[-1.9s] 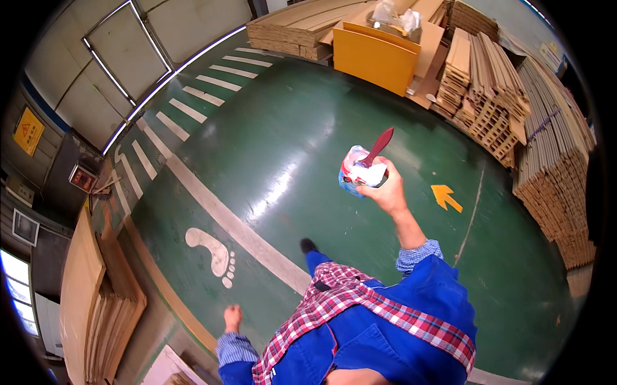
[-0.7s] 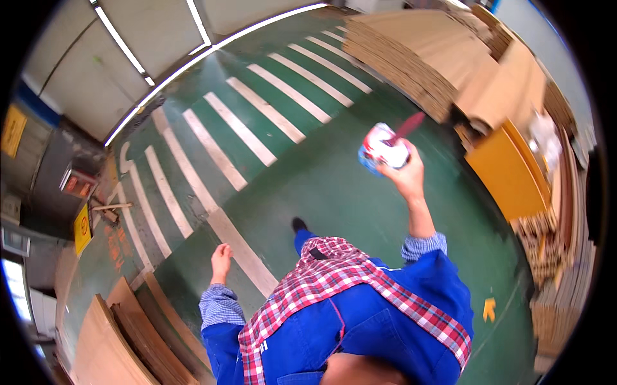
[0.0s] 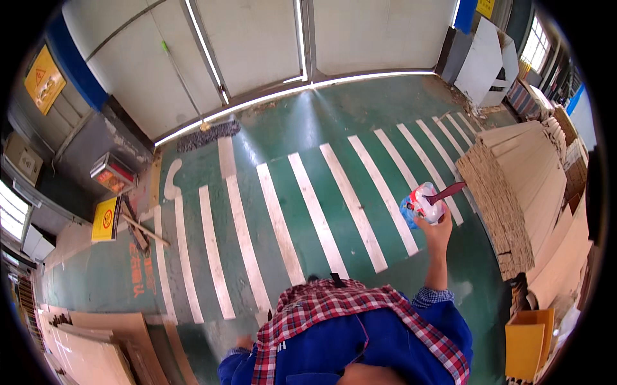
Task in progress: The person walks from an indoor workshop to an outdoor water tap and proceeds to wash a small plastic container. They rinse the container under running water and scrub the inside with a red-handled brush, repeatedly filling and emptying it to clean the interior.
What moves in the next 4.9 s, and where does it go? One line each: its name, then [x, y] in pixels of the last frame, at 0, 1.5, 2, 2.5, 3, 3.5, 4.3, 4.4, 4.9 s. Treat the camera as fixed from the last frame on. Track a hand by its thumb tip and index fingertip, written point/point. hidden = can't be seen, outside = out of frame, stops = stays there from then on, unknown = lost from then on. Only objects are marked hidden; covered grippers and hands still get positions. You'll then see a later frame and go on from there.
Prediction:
small plastic container with red and blue label: [421, 206] [292, 22] [284, 18] [280, 19] [286, 17] [297, 16] [327, 9] [333, 7] [355, 1]
red-handled brush: [444, 193] [299, 17] [291, 14] [286, 14] [293, 14] [305, 12] [332, 6] [338, 4] outside
gray metal door: [253, 43] [244, 6] [248, 1] [242, 2] [233, 6] hidden hidden hidden hidden
left hand: [254, 338]/[252, 338] [255, 16]/[254, 13] [254, 14]/[254, 9] [241, 14]/[240, 11] [223, 24]/[218, 23] [241, 59]/[239, 62] [294, 22]/[293, 24] [303, 15]/[303, 17] [296, 25]/[294, 27]
right hand: [418, 220]/[436, 201] [289, 24]/[299, 21] [282, 19]/[291, 16] [277, 20]/[285, 19] [284, 19]/[292, 17] [294, 18]/[304, 16] [323, 9]/[331, 8] [329, 8]/[336, 7] [352, 1]/[359, 1]

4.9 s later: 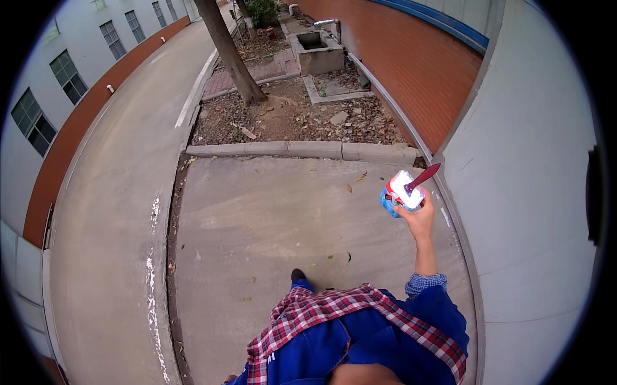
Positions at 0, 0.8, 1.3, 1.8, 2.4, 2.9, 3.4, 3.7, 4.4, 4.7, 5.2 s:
small plastic container with red and blue label: [401, 194] [292, 77] [282, 58] [286, 53] [290, 36] [292, 28] [294, 24] [294, 22] [304, 22] [308, 28] [312, 39]
red-handled brush: [421, 178] [303, 68] [290, 51] [292, 48] [295, 32] [297, 25] [296, 17] [298, 18] [307, 16] [310, 18] [312, 24]
left hand: [239, 350]/[241, 353] [204, 180]/[204, 185] [198, 127]/[198, 129] [235, 66]/[235, 68] [256, 61]/[256, 64] [289, 19]/[292, 17] [296, 18]/[297, 17] [297, 18]/[299, 17] [306, 16]/[308, 16] [311, 18]/[312, 18] [312, 25]/[313, 24]
right hand: [398, 207]/[416, 187] [289, 80]/[302, 73] [279, 61]/[288, 57] [283, 55]/[291, 52] [286, 38]/[292, 35] [290, 29]/[296, 27] [292, 24]/[297, 22] [292, 22]/[298, 21] [302, 22]/[306, 21] [306, 28]/[310, 29] [308, 39]/[312, 40]

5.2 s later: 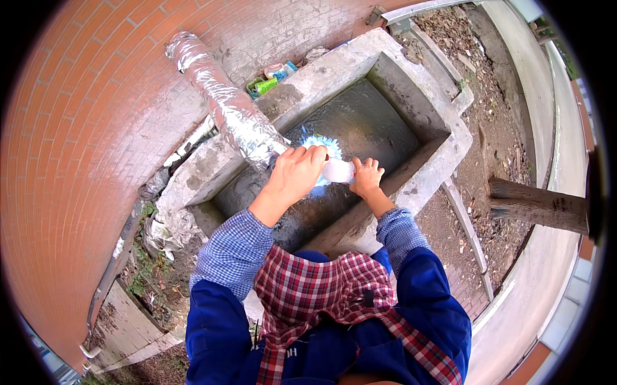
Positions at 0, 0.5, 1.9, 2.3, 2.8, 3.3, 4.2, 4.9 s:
small plastic container with red and blue label: [338, 171] [352, 157] [314, 186] [303, 185] stops
red-handled brush: [326, 158] [312, 168] [290, 200] [281, 195] [286, 190] [295, 189] [285, 201] [283, 201]
left hand: [325, 160]/[319, 153] [311, 162]/[303, 160] [290, 201]/[284, 207] [272, 194]/[270, 200] [278, 189]/[281, 189] [291, 199]/[292, 192] [279, 213]/[277, 212] [275, 206]/[279, 202]
right hand: [355, 184]/[356, 162] [350, 171]/[343, 157] [307, 200]/[325, 178] [302, 201]/[314, 178] [302, 196]/[314, 173] [299, 197]/[310, 173] [303, 195]/[313, 173] [304, 197]/[316, 175]

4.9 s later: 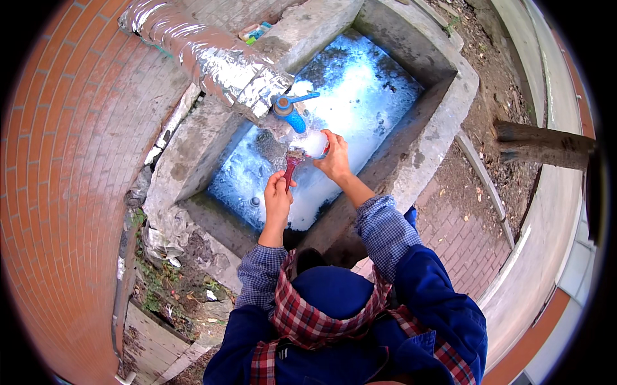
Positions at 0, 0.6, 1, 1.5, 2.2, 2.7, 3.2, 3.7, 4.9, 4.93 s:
small plastic container with red and blue label: [313, 145] [302, 146] [300, 141] [287, 129] [302, 138] [333, 146] [328, 152] [329, 154] [302, 144] [302, 144]
red-handled brush: [290, 169] [258, 172] [263, 173] [261, 176] [278, 179] [305, 158] [306, 157] hidden [279, 164] [279, 164]
left hand: [282, 178]/[286, 172] [258, 188]/[266, 184] [265, 187]/[271, 193] [263, 191]/[271, 196] [274, 188]/[287, 184] [300, 154]/[313, 156] [303, 148]/[313, 151] [303, 112]/[309, 114] [288, 175]/[284, 174] [288, 175]/[283, 175]
right hand: [313, 161]/[323, 132] [307, 162]/[314, 132] [303, 159]/[312, 129] [281, 137]/[285, 117] [297, 153]/[312, 130] [330, 161]/[348, 138] [328, 169]/[344, 141] [327, 170]/[342, 143] [299, 158]/[310, 134] [299, 158]/[309, 136]

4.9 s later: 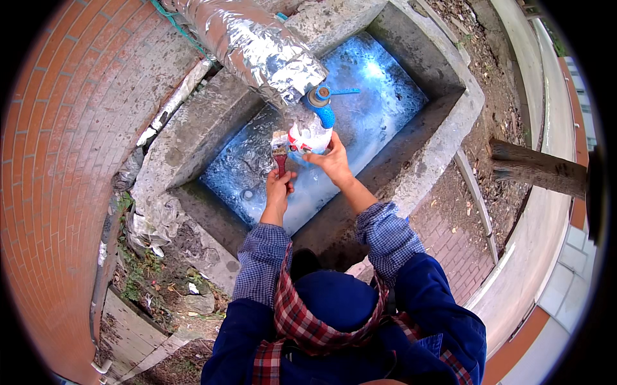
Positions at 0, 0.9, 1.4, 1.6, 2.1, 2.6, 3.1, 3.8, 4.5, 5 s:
small plastic container with red and blue label: [309, 141] [305, 169] [315, 142] [316, 142] [311, 149] [316, 152] [315, 153] [317, 159] [318, 156] [310, 155]
red-handled brush: [281, 159] [275, 164] [279, 161] [280, 160] [276, 141] [289, 139] [302, 137] [302, 140] [301, 139] [292, 138]
left hand: [289, 172]/[283, 170] [281, 175]/[278, 175] [285, 172]/[283, 174] [286, 171]/[285, 174] [291, 146]/[284, 151] [304, 146]/[292, 134] [300, 140]/[291, 140] [308, 148]/[295, 147] [306, 148]/[298, 149] [287, 144]/[305, 151]
right hand: [305, 155]/[317, 133] [309, 164]/[318, 159] [314, 157]/[331, 128] [315, 157]/[331, 128] [314, 166]/[325, 135] [320, 168]/[320, 135] [318, 171]/[317, 139] [319, 176]/[317, 144] [326, 173]/[326, 144] [317, 176]/[322, 139]

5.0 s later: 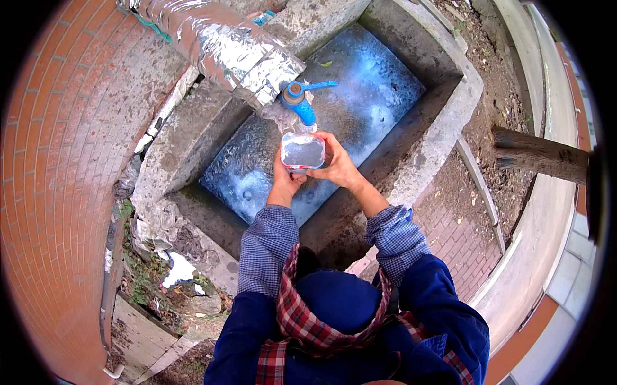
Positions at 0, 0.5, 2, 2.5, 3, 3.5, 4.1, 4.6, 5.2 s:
small plastic container with red and blue label: [303, 153] [300, 156] [299, 161] [289, 152] [293, 155] [299, 157] stops
red-handled brush: [284, 136] [273, 136] [266, 146] [255, 139] [263, 143] [272, 146] [270, 142] [266, 138] [261, 139]
left hand: [279, 143]/[299, 149] [269, 148]/[290, 141] [278, 150]/[287, 148] [260, 145]/[276, 139] [269, 148]/[286, 142] [274, 152]/[294, 144] [276, 151]/[292, 147] stops
right hand: [310, 174]/[313, 136] [314, 176]/[311, 136] [316, 157]/[313, 153] [321, 140]/[317, 133] [313, 143]/[316, 140] [317, 146]/[317, 143] [295, 145]/[288, 154] [291, 152]/[287, 156] [298, 145]/[291, 150]

